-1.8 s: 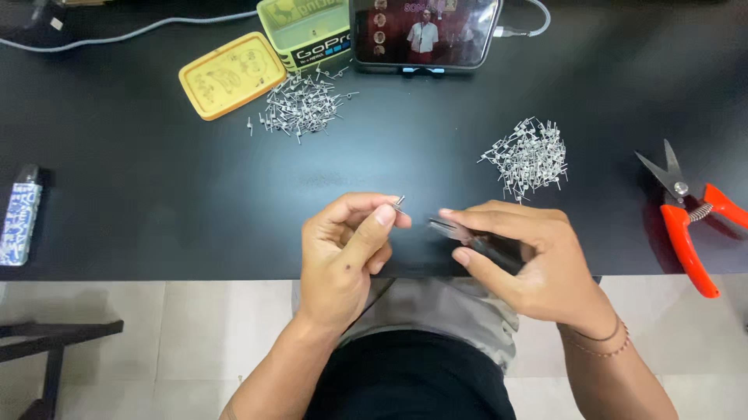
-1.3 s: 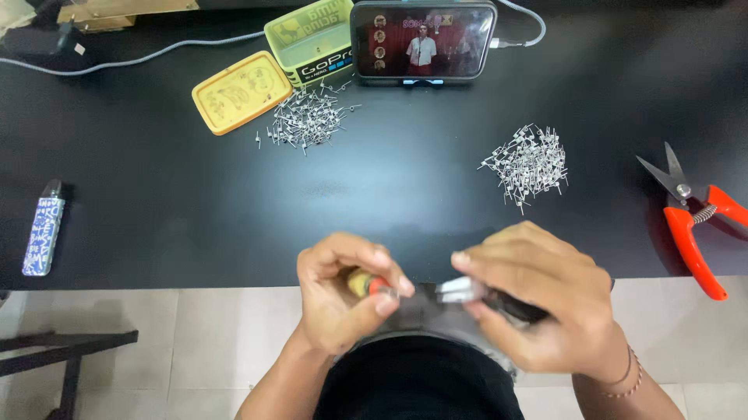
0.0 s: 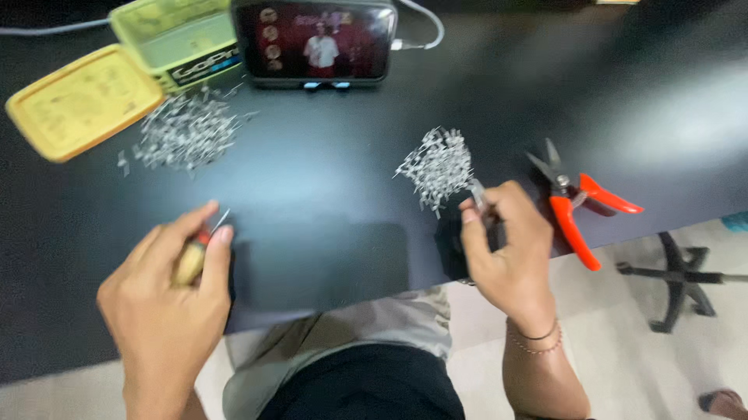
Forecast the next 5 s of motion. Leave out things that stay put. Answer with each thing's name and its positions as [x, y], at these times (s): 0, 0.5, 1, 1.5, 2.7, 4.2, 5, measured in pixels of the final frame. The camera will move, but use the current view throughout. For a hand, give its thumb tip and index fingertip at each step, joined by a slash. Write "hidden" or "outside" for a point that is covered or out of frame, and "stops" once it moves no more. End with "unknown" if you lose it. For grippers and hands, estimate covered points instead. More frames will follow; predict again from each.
wooden-handled coiling rod: [194, 255] [217, 246] [209, 260] [323, 335] [293, 320] [299, 308] [302, 307]
black-handled pliers: [486, 212] [448, 188] [498, 217] [472, 276] [402, 308] [413, 291] [404, 296]
small wire coil: hidden hidden [456, 201] [406, 268] [343, 278] [346, 274] [339, 261]
left hand: [221, 230]/[213, 205] [234, 227]/[229, 209] [231, 231]/[235, 210] [356, 314]/[365, 288] [331, 294]/[339, 276] [336, 286]/[345, 283] [342, 293]/[339, 267]
right hand: [474, 209]/[473, 211] [432, 184]/[442, 201] [465, 204]/[468, 213] [415, 269]/[422, 269] [376, 309]/[366, 270] [391, 302]/[382, 259] [378, 297]/[373, 264]

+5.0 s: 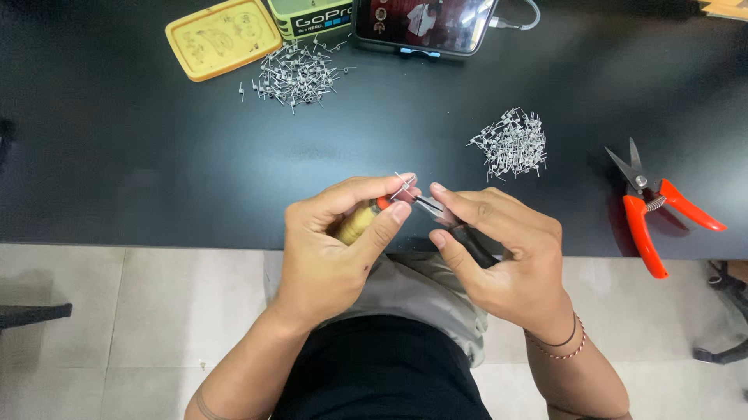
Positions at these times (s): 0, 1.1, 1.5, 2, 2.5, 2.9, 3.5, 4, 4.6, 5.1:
wooden-handled coiling rod: [365, 217] [370, 217] [376, 205] [381, 199] [379, 208] [378, 215] [382, 218] [377, 223] [376, 238] [386, 242]
black-handled pliers: [458, 230] [459, 226] [460, 225] [464, 225] [465, 227] [464, 227] [464, 226] [464, 230] [490, 251] [483, 258]
small wire coil: [404, 184] [412, 183] [407, 173] [409, 176] [420, 187] [413, 190] [417, 192] [419, 198] [422, 221] [430, 232]
left hand: [403, 211]/[404, 187] [409, 207]/[412, 185] [402, 184]/[404, 170] [395, 184]/[401, 170] [411, 197]/[416, 188] [418, 209]/[412, 184] [421, 209]/[413, 187] [411, 206]/[419, 198] [413, 220]/[419, 217] [420, 233]/[423, 231]
right hand: [433, 228]/[435, 194] [433, 230]/[437, 193] [437, 231]/[432, 195] [441, 230]/[439, 195] [446, 234]/[439, 202] [445, 232]/[435, 208] [445, 228]/[436, 204] [447, 233]/[438, 210] [464, 258]/[458, 227] [454, 262]/[460, 225]

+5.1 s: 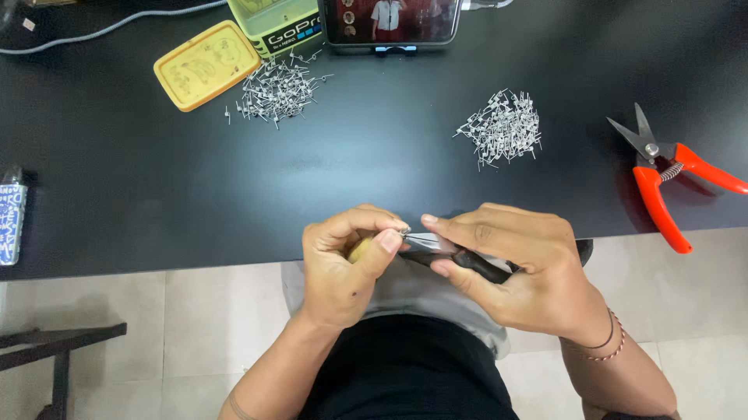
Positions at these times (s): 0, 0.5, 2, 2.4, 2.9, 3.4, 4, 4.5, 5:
wooden-handled coiling rod: [362, 246] [352, 269] [324, 214] [379, 250] [384, 241] [340, 228] [345, 222] [334, 223] [336, 222]
black-handled pliers: [457, 254] [485, 275] [504, 175] [527, 197] [491, 218] [441, 223] [439, 225] [440, 222] [432, 216]
small wire coil: [403, 232] [388, 273] hidden hidden hidden hidden hidden hidden hidden
small wire coil: hidden hidden hidden [462, 201] [428, 216] [379, 197] [388, 196] [375, 195] [370, 186]
left hand: [395, 234]/[399, 232] [380, 269]/[385, 262] [347, 195]/[336, 169] [408, 236]/[424, 206] [424, 237]/[428, 211] [371, 208]/[378, 199] [381, 201]/[393, 224] [365, 199]/[356, 184] [373, 209]/[374, 182]
right hand: [430, 261]/[428, 223] [449, 273]/[451, 240] [493, 175]/[502, 176] [470, 195]/[474, 195] [430, 230]/[445, 222] [417, 229]/[408, 194] [419, 231]/[410, 196] [421, 230]/[413, 193] [410, 225]/[404, 195]

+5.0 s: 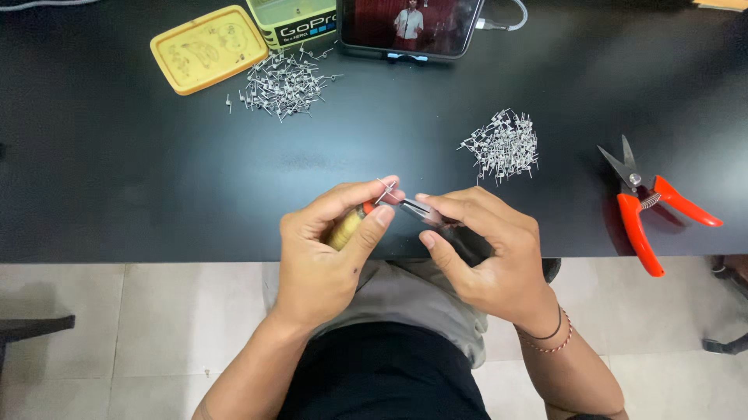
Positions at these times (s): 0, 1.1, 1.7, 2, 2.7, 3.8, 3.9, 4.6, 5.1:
wooden-handled coiling rod: [349, 224] [351, 221] [357, 224] [364, 223] [362, 226] [357, 213] [359, 215] [390, 241] [393, 246]
black-handled pliers: [445, 225] [446, 228] [450, 228] [450, 227] [454, 230] [492, 181] [487, 180] [510, 197] [496, 211]
small wire coil: [387, 190] [394, 191] [401, 194] [403, 194] [408, 199] hidden hidden hidden hidden
small wire coil: hidden hidden hidden hidden hidden hidden hidden [452, 199] [439, 218]
left hand: [388, 213]/[391, 186] [380, 205]/[384, 185] [392, 209]/[395, 191] [399, 210]/[397, 192] [402, 204]/[404, 197] [384, 200]/[371, 163] [387, 202]/[376, 167] [421, 231]/[433, 195] [429, 240]/[441, 205]
right hand: [422, 232]/[418, 202] [431, 230]/[425, 206] [432, 231]/[428, 221] [435, 230]/[428, 219] [439, 236]/[431, 218] [474, 182]/[490, 183] [472, 181]/[485, 180] [457, 196]/[468, 200] [433, 227]/[451, 219]

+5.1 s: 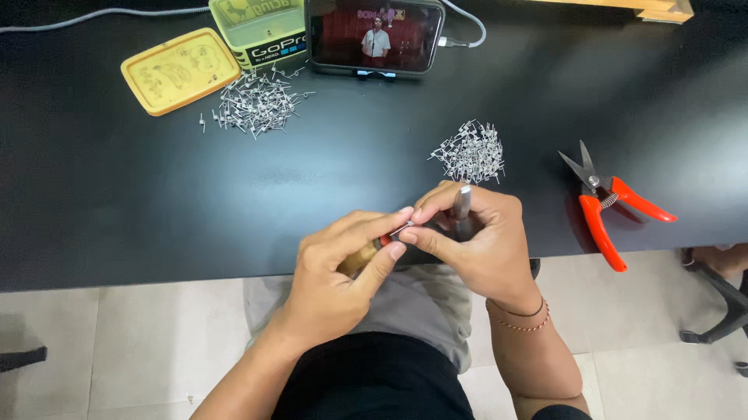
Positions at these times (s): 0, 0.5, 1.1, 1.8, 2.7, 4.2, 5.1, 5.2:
wooden-handled coiling rod: [365, 253] [319, 225] [325, 232] [321, 231] [329, 222] [345, 247] [342, 236] [340, 235]
black-handled pliers: [460, 215] [414, 227] [412, 232] [422, 232] [412, 225] [422, 234] stops
small wire coil: [408, 224] [348, 197] [361, 206] [361, 205] [360, 187] [373, 209] [380, 206] [380, 207]
left hand: [399, 245]/[409, 211] [344, 208]/[348, 191] [348, 210]/[368, 209] [353, 209]/[344, 191] [355, 203]/[360, 184] [355, 213]/[369, 204] [380, 218]/[378, 195] [380, 214]/[379, 204]
right hand: [403, 233]/[420, 224] [395, 235]/[385, 193] [389, 241]/[383, 205] [400, 240]/[393, 205] [391, 234]/[386, 202] [407, 239]/[397, 221] stops

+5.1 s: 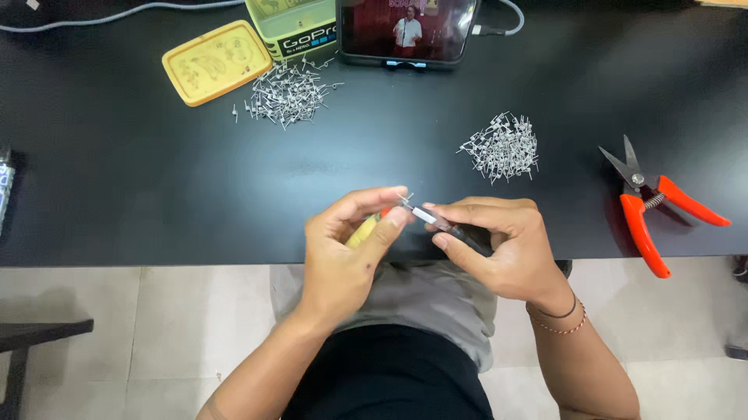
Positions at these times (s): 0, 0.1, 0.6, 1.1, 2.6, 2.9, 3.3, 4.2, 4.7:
wooden-handled coiling rod: [367, 229] [364, 228] [343, 212] [305, 197] [394, 251] [371, 236] [348, 221] [350, 221] [338, 222]
black-handled pliers: [451, 229] [452, 230] [479, 220] [509, 185] [503, 211] [478, 222] [442, 228] stops
small wire coil: [406, 199] [406, 201] [385, 175] hidden hidden hidden hidden hidden hidden
small wire coil: hidden hidden hidden hidden [445, 217] [418, 210] [383, 197] [392, 201] [378, 190]
left hand: [406, 212]/[404, 189] [405, 208]/[405, 198] [380, 185]/[379, 175] [329, 180]/[290, 127] [427, 244]/[439, 218] [411, 226]/[421, 207] [376, 204]/[384, 197] [382, 201]/[376, 205] [371, 200]/[381, 189]
right hand: [436, 236]/[429, 216] [436, 237]/[427, 217] [456, 230]/[452, 206] [509, 189]/[489, 180] [439, 225]/[463, 224] [428, 230]/[441, 207] [420, 232]/[414, 193] [417, 238]/[413, 205] [422, 236]/[417, 203]

